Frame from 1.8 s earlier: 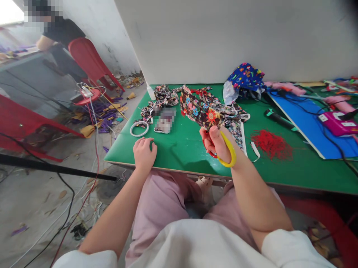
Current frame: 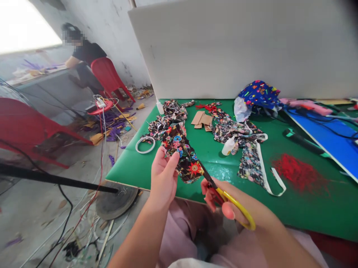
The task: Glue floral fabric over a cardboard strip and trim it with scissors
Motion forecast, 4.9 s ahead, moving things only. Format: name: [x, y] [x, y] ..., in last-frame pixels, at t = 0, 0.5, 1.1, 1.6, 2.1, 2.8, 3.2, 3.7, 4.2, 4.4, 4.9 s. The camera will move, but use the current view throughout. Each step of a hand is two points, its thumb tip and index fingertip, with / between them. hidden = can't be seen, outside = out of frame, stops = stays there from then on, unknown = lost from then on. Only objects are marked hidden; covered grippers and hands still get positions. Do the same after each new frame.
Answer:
floral fabric-covered cardboard strip: [181, 152] [192, 170] [195, 170] [195, 171] [195, 172] [196, 172] [196, 171] [197, 172] [196, 171] [196, 171] [192, 177]
scissors with yellow and red handles: [218, 185] [216, 195] [217, 194] [217, 193] [217, 193] [217, 193] [217, 192] [218, 192] [217, 193] [219, 190] [226, 181]
left hand: [178, 151]/[175, 144] [196, 171]/[187, 162] [200, 172]/[190, 164] [201, 174]/[191, 164] [201, 173]/[192, 163] [201, 174]/[192, 164] [201, 173]/[192, 164] [202, 173]/[193, 164] [201, 173]/[193, 162] [200, 172]/[194, 162] [194, 170]/[191, 172]

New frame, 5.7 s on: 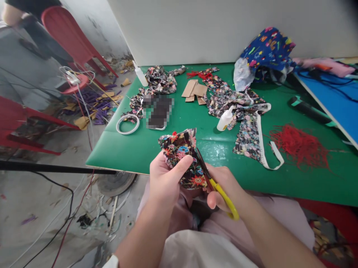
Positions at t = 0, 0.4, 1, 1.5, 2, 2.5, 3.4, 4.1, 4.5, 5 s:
floral fabric-covered cardboard strip: [185, 159] [188, 159] [191, 161] [191, 161] [190, 161] [189, 160] [189, 163] stops
left hand: [191, 155]/[183, 153] [193, 157]/[186, 154] [197, 159]/[191, 156] [197, 157]/[190, 155] [197, 157]/[189, 155] [193, 153]/[187, 150] [195, 158]/[189, 154] [197, 159]/[191, 158] [196, 159]/[191, 158] [194, 157]/[191, 158]
right hand: [213, 209]/[195, 178] [213, 206]/[196, 179] [216, 197]/[198, 181] [217, 191]/[198, 181] [216, 191]/[196, 181] [216, 205]/[188, 177] [215, 198]/[193, 179] [214, 189]/[191, 174] [215, 190]/[191, 176] [223, 197]/[190, 174]

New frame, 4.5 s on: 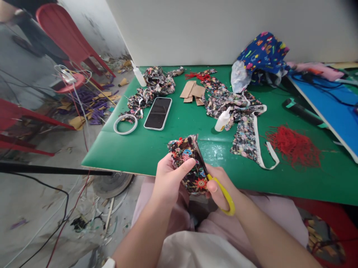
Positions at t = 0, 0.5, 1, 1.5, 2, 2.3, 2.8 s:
right hand: [213, 189]/[189, 176] [221, 195]/[188, 174] [218, 187]/[187, 173] [217, 185]/[188, 174] [213, 183]/[188, 175] [215, 186]/[186, 173] [215, 194]/[187, 174]

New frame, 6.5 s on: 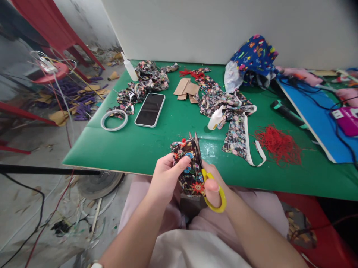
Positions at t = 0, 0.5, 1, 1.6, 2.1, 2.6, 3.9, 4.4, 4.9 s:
floral fabric-covered cardboard strip: [189, 166] [188, 167] [189, 168] [188, 167] [178, 162] [172, 144] [186, 134] [177, 143] [180, 144]
scissors with yellow and red handles: [204, 172] [204, 172] [204, 173] [204, 171] [203, 168] [219, 157] [217, 114] [226, 114] [211, 121]
left hand: [190, 157]/[189, 161] [190, 157]/[189, 164] [192, 159]/[189, 166] [192, 159]/[189, 163] [181, 147]/[183, 150] [186, 147]/[179, 132] [193, 133]/[197, 125] [186, 128]/[192, 120] [188, 130]/[190, 122]

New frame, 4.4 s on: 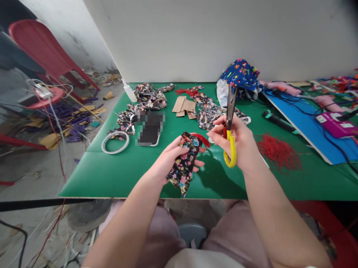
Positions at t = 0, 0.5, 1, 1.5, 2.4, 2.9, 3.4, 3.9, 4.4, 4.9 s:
floral fabric-covered cardboard strip: [185, 162] [187, 163] [183, 148] [182, 146] [188, 141] [154, 133] [148, 134] [156, 135] [160, 135] [162, 136]
scissors with yellow and red handles: [229, 132] [215, 138] [211, 140] [213, 140] [230, 134] [204, 147] [186, 165] [188, 165] [191, 165] [192, 164]
left hand: [192, 147]/[196, 138] [194, 148]/[195, 140] [182, 137]/[180, 134] [192, 144]/[189, 141] [209, 164]/[207, 150] [166, 133]/[167, 135] [164, 137]/[168, 143] [167, 136]/[170, 139] [170, 138]/[173, 137] [171, 138]/[174, 140]
right hand: [209, 134]/[215, 125] [200, 142]/[203, 134] [195, 145]/[201, 139] [196, 144]/[202, 137] [208, 136]/[217, 131] [188, 158]/[194, 145] [175, 183]/[176, 162] [175, 182]/[179, 164] [184, 185]/[178, 161] [185, 182]/[177, 162]

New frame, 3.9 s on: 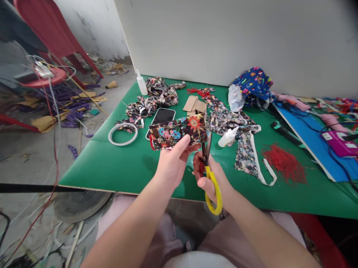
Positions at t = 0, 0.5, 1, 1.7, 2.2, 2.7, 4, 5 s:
floral fabric-covered cardboard strip: [178, 132] [182, 133] [184, 134] [183, 134] [182, 133] [180, 133] [174, 125] [169, 130]
scissors with yellow and red handles: [207, 167] [211, 167] [212, 167] [212, 167] [212, 167] [234, 155] [228, 158] [214, 166]
left hand: [191, 134]/[191, 138] [193, 137]/[194, 137] [195, 138]/[195, 139] [195, 138]/[195, 141] [193, 137]/[194, 138] [194, 138]/[193, 137] [191, 136]/[182, 126] [192, 140]/[188, 133]
right hand: [197, 183]/[193, 165] [208, 188]/[193, 161] [209, 185]/[192, 162] [215, 180]/[199, 168] [210, 174]/[199, 168] [209, 155]/[221, 151] [218, 191]/[213, 148] [210, 190]/[203, 167]

